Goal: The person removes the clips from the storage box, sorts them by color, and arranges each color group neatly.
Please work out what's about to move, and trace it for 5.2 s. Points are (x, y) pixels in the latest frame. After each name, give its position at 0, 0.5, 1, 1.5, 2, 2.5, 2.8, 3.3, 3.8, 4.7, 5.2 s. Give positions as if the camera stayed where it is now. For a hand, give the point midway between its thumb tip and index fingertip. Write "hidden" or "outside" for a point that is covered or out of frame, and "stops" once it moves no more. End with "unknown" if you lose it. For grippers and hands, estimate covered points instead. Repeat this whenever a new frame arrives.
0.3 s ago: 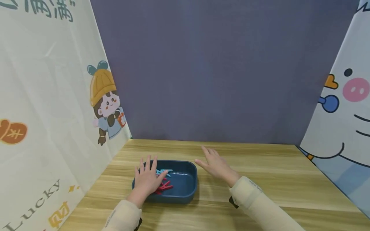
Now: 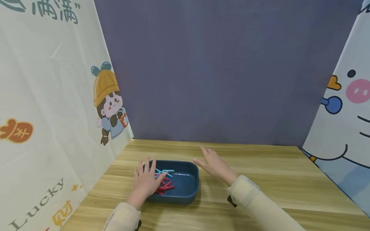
left hand: (161, 167) (158, 170) (152, 174) (146, 175) (143, 177) (143, 178) (144, 178) (143, 176) (144, 173) (150, 170) (148, 169)
right hand: (198, 153) (196, 153) (192, 156) (186, 160) (178, 167) (175, 171) (174, 173) (170, 176) (169, 179) (167, 184) (168, 194)

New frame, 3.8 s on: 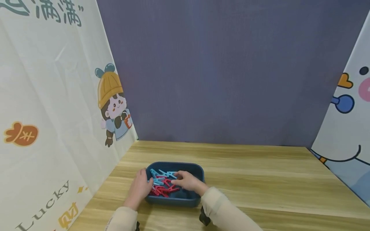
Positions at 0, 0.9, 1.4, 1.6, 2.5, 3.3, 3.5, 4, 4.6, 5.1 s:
red plastic clothes clip: (172, 189) (172, 189) (172, 193) (172, 195) (179, 179) (206, 166) (209, 167) (214, 171) (213, 175) (211, 178)
right hand: (173, 181) (172, 187) (173, 197) (173, 200) (178, 179) (207, 167) (210, 168) (216, 172) (214, 177) (213, 178)

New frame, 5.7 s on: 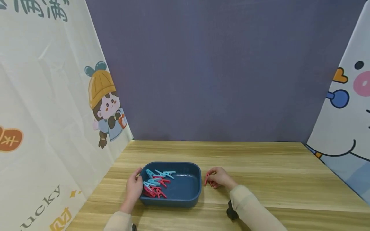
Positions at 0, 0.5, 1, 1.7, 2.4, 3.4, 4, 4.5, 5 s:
right hand: (208, 180) (208, 179) (208, 169) (197, 164) (186, 164) (172, 173) (167, 178) (164, 182) (161, 188)

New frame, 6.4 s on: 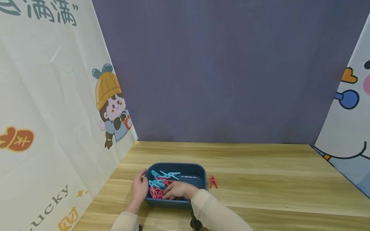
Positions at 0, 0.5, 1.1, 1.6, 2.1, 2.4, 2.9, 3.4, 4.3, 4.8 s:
red plastic clothes clip: (159, 194) (157, 194) (156, 194) (157, 194) (158, 193) (158, 192) (159, 185) (162, 178) (174, 171) (181, 166)
right hand: (163, 200) (162, 200) (163, 200) (163, 200) (165, 200) (164, 198) (163, 191) (165, 183) (178, 176) (185, 171)

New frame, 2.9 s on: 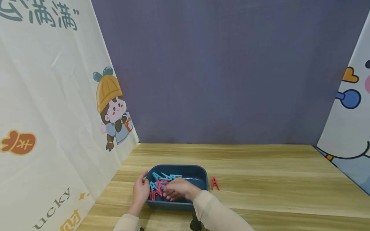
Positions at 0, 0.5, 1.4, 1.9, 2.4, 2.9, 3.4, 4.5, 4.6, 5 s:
red plastic clothes clip: (160, 187) (163, 180) (175, 173) (182, 168) (189, 164) (195, 163) (203, 162) (219, 166) (220, 168) (221, 173)
right hand: (165, 192) (166, 185) (179, 178) (186, 173) (193, 169) (199, 167) (207, 167) (224, 172) (225, 174) (226, 179)

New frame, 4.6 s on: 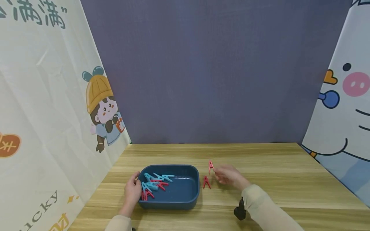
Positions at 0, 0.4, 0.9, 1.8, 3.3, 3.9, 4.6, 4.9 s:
red plastic clothes clip: (211, 167) (212, 172) (214, 176) (215, 181) stops
right hand: (216, 172) (218, 177) (219, 181) (221, 186) (218, 176) (206, 170) (196, 170) (192, 169)

